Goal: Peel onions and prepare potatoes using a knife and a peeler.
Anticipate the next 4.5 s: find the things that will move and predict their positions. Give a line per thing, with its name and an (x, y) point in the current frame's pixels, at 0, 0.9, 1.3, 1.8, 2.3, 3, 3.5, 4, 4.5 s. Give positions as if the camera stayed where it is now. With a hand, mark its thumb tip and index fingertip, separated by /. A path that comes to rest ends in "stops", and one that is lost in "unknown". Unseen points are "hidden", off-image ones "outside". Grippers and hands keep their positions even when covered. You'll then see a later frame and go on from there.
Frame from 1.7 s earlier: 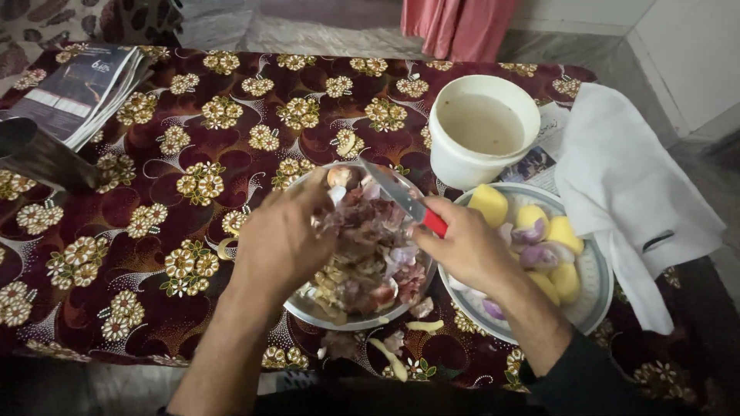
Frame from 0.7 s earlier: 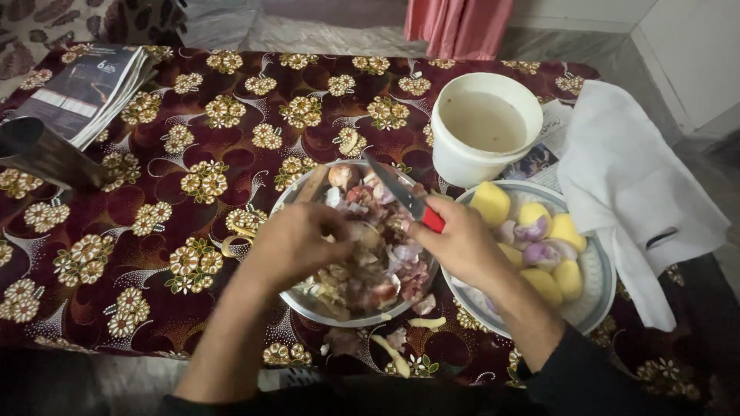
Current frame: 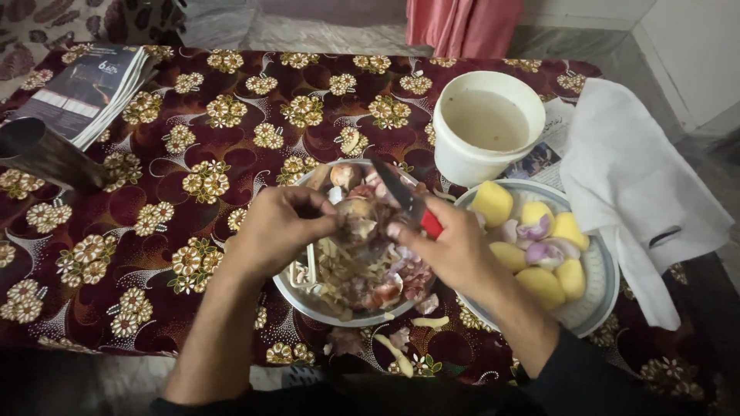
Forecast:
red-handled knife: (413, 205) (419, 197) (414, 206) (480, 211) (473, 229) (476, 221) (467, 221) (424, 234) (413, 215)
red onion: (357, 216) (375, 234) (372, 249) (411, 123) (507, 122) (520, 90) (516, 81) (372, 199) (368, 241)
left hand: (335, 225)/(333, 222) (347, 244)/(350, 238) (345, 247)/(349, 238) (376, 118)/(377, 114) (504, 128)/(494, 109) (501, 76)/(498, 73) (490, 77)/(491, 72) (334, 188)/(337, 187) (334, 205)/(374, 207)
right hand: (391, 233)/(403, 227) (400, 221)/(409, 218) (398, 228)/(394, 222) (448, 227)/(449, 227) (453, 239)/(469, 223) (454, 232)/(462, 220) (441, 232)/(455, 226) (399, 253)/(412, 235) (381, 243)/(390, 208)

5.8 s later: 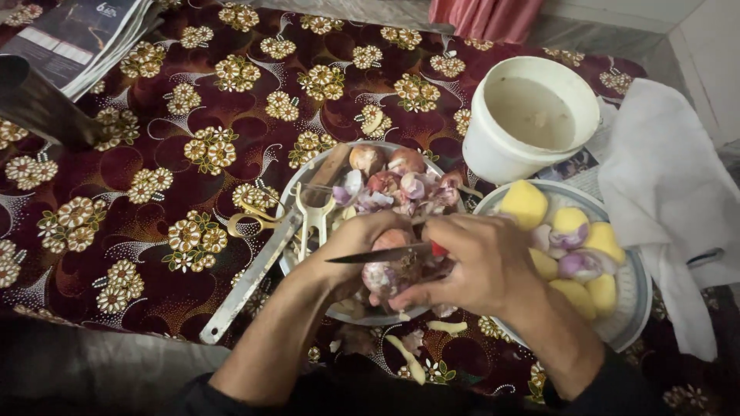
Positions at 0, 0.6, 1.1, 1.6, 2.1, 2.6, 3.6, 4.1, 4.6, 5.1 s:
red-handled knife: (407, 250) (407, 243) (410, 233) (409, 233) (409, 222) (429, 196) (358, 225) (362, 220) (381, 224) (387, 243)
red onion: (391, 263) (401, 261) (405, 263) (398, 255) (394, 244) (379, 208) (343, 197) (360, 211) (367, 216) (351, 202)
left hand: (397, 230)/(420, 236) (401, 224)/(417, 241) (402, 215)/(419, 236) (391, 205)/(417, 230) (371, 199)/(399, 212) (345, 167)/(381, 179) (313, 171)/(353, 153) (328, 190)/(365, 189) (348, 206)/(363, 196) (309, 185)/(345, 175)
right hand: (396, 306)/(438, 251) (401, 319)/(430, 237) (417, 246)/(438, 242) (406, 297)/(428, 225) (396, 276)/(424, 235) (432, 233)/(429, 232) (399, 263)/(373, 231) (401, 261)/(376, 227) (405, 255)/(388, 204) (398, 271)/(408, 204)

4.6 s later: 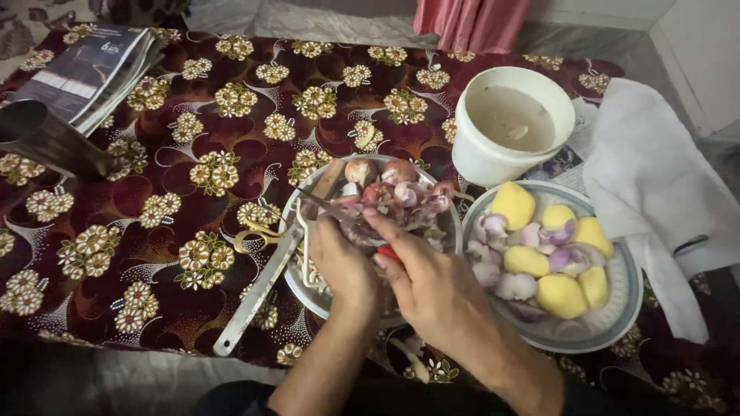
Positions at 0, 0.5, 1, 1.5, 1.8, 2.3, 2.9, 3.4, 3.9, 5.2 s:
red-handled knife: (361, 231) (371, 249) (367, 229) (376, 231) (377, 237) (385, 210) (419, 211) (416, 184) (419, 199) (409, 190)
red onion: (353, 225) (336, 213) (358, 229) (370, 236) (375, 242) (429, 263) (376, 227) (377, 213) (387, 207) (378, 213)
left hand: (333, 217)/(348, 207) (294, 200)/(328, 188) (326, 197)/(356, 204) (340, 196)/(359, 216) (359, 206)/(374, 212) (395, 227)/(409, 235) (343, 178)/(391, 197) (352, 183)/(384, 182) (386, 216)/(379, 175) (340, 177)/(384, 172)
right hand: (386, 260)/(366, 212) (383, 276)/(387, 210) (398, 265)/(396, 200) (413, 258)/(392, 204) (419, 250)/(391, 203) (418, 254)/(403, 212) (427, 231)/(429, 195) (433, 205)/(428, 201) (399, 236)/(402, 206) (419, 219)/(420, 212)

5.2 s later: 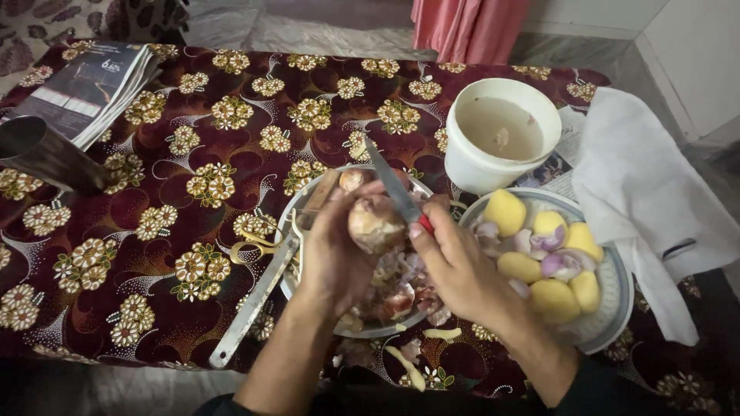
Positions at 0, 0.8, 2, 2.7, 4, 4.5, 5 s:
red-handled knife: (405, 202) (387, 269) (378, 232) (371, 251) (435, 217) (397, 258) (418, 215)
red onion: (376, 224) (393, 270) (369, 236) (340, 221) (393, 218) (365, 210) (374, 213)
left hand: (338, 190)/(380, 185) (393, 234)/(413, 244) (350, 221)/(369, 221) (298, 201)/(331, 205) (368, 196)/(388, 189) (334, 180)/(347, 186) (341, 181)/(361, 172)
right hand: (415, 230)/(416, 223) (391, 313)/(430, 259) (378, 257)/(380, 266) (369, 268)/(377, 270) (392, 248)/(407, 215) (394, 263)/(401, 245) (389, 253)/(416, 218)

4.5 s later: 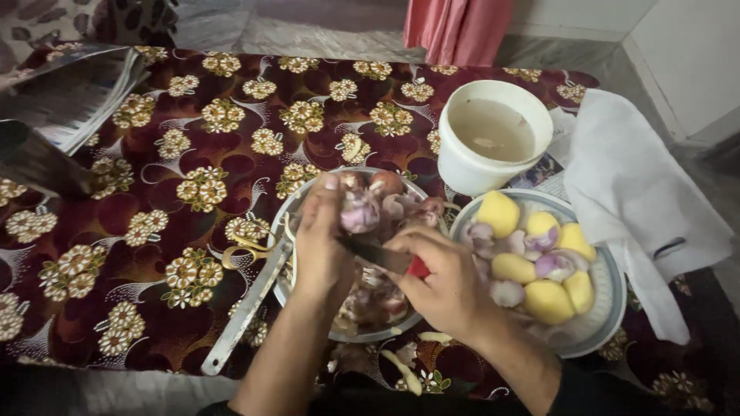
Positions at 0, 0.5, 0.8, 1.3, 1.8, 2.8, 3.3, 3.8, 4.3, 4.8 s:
red-handled knife: (391, 259) (412, 217) (407, 215) (421, 211) (410, 237) (389, 234) (426, 221) (456, 201) (451, 212) (461, 205)
red onion: (360, 211) (369, 215) (388, 230) (394, 227) (395, 249) (362, 221) (369, 228) (406, 213) (402, 218) (408, 216)
left hand: (329, 181)/(341, 188) (336, 183)/(356, 174) (376, 205)/(378, 206) (382, 215)/(389, 198) (416, 287)/(411, 224) (378, 228)/(362, 189) (341, 210)/(366, 197) (391, 217)/(389, 192) (391, 228)/(388, 199) (386, 221)/(386, 196)
right hand: (389, 264)/(395, 246) (384, 254)/(410, 220) (385, 255)/(412, 225) (410, 250)/(442, 228) (421, 276)/(438, 224) (378, 258)/(368, 237) (408, 229)/(395, 217) (414, 236)/(422, 198) (416, 243)/(422, 203) (418, 238)/(430, 199)

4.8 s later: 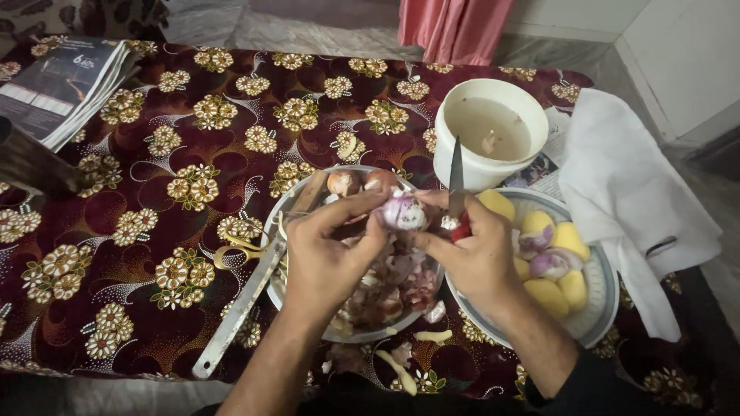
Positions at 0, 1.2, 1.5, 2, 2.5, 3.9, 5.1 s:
red-handled knife: (457, 202) (465, 197) (458, 203) (471, 207) (463, 200) (460, 223) (468, 215)
red onion: (404, 213) (408, 219) (406, 218) (409, 220) (423, 217) (410, 222) (417, 223)
left hand: (381, 218)/(381, 193) (390, 225)/(386, 202) (394, 227)/(390, 208) (382, 219)/(387, 209) (399, 225)/(399, 219) (391, 240)/(388, 207) (392, 245)/(389, 209)
right hand: (413, 235)/(425, 196) (411, 248)/(424, 203) (408, 251)/(420, 210) (412, 249)/(430, 211) (418, 244)/(423, 194) (413, 249)/(413, 194) (417, 255)/(419, 195)

